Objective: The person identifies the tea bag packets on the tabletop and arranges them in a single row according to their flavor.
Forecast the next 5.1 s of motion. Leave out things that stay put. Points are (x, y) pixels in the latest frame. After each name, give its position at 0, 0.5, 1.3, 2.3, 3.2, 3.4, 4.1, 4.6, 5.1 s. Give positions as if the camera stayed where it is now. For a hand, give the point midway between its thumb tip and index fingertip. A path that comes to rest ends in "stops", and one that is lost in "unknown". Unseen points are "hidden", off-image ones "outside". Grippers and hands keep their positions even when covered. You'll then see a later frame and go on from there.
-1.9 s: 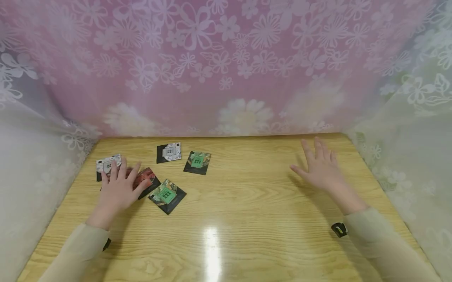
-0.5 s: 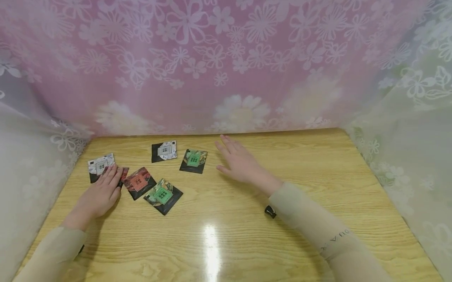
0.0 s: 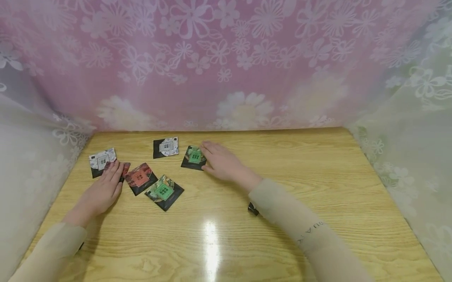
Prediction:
green and black tea packet: (195, 157) (194, 157) (210, 157) (263, 153) (301, 154) (306, 155) (314, 156) stops
right hand: (205, 156) (197, 158) (212, 158) (265, 153) (304, 156) (309, 157) (317, 158) (296, 156) (261, 155)

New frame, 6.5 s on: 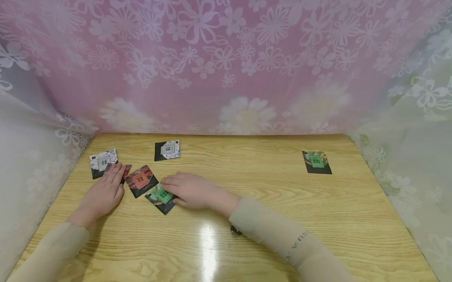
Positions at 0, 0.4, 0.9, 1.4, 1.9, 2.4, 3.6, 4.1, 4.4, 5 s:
green and black tea packet: (165, 196) (165, 196) (172, 193) (193, 182) (216, 171) (239, 163) (279, 160) (286, 161) stops
right hand: (172, 193) (165, 199) (172, 197) (192, 184) (216, 173) (238, 164) (278, 160) (285, 161) (284, 161) (264, 157)

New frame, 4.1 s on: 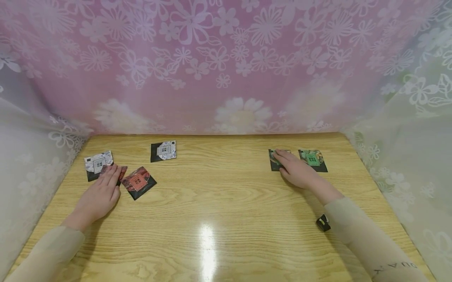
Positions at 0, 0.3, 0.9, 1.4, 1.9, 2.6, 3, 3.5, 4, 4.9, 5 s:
red and black tea packet: (138, 183) (138, 183) (138, 183) (138, 183) (138, 183) (138, 183) (138, 183) (142, 183) (162, 179) (209, 166) (214, 165)
right hand: (281, 160) (280, 160) (260, 157) (226, 154) (191, 158) (156, 175) (145, 181) (151, 186) (171, 183) (216, 170) (222, 169)

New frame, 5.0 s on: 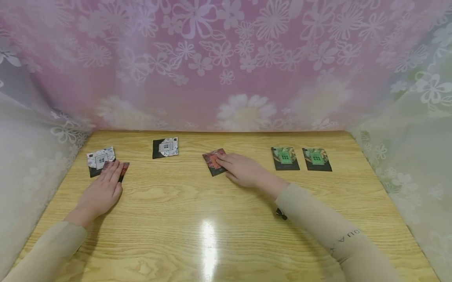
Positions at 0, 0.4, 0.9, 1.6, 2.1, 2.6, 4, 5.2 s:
red and black tea packet: (217, 162) (233, 163) (241, 165) (244, 163) (249, 160) (251, 160) stops
red and black tea packet: (116, 172) (116, 172) (116, 172) (116, 172) (116, 172) (116, 172) (136, 172) (190, 164)
left hand: (129, 172) (129, 172) (128, 172) (128, 172) (129, 172) (129, 172) (149, 174) (204, 167)
right hand: (225, 167) (241, 169) (246, 168) (243, 164) (250, 162) (252, 161) stops

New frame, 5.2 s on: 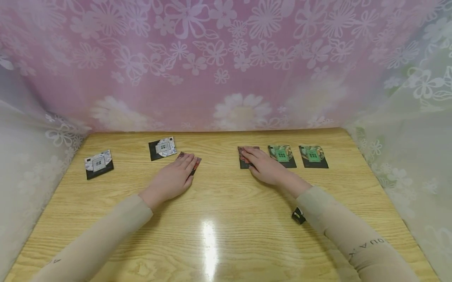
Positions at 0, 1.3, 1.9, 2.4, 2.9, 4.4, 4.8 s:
red and black tea packet: (187, 164) (212, 159) (219, 159) stops
left hand: (201, 167) (221, 159) (229, 158) (230, 158) (215, 152) (168, 148) (172, 151)

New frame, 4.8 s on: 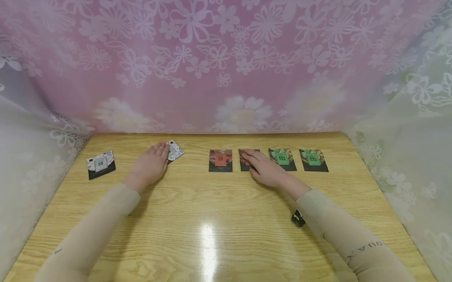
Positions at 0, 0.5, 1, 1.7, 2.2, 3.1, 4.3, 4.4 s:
white and black tea packet: (169, 153) (173, 158) (174, 159) (179, 159) (186, 160) stops
left hand: (174, 153) (178, 154) (181, 157) (189, 157) (196, 159) (197, 159) (124, 158) (121, 159)

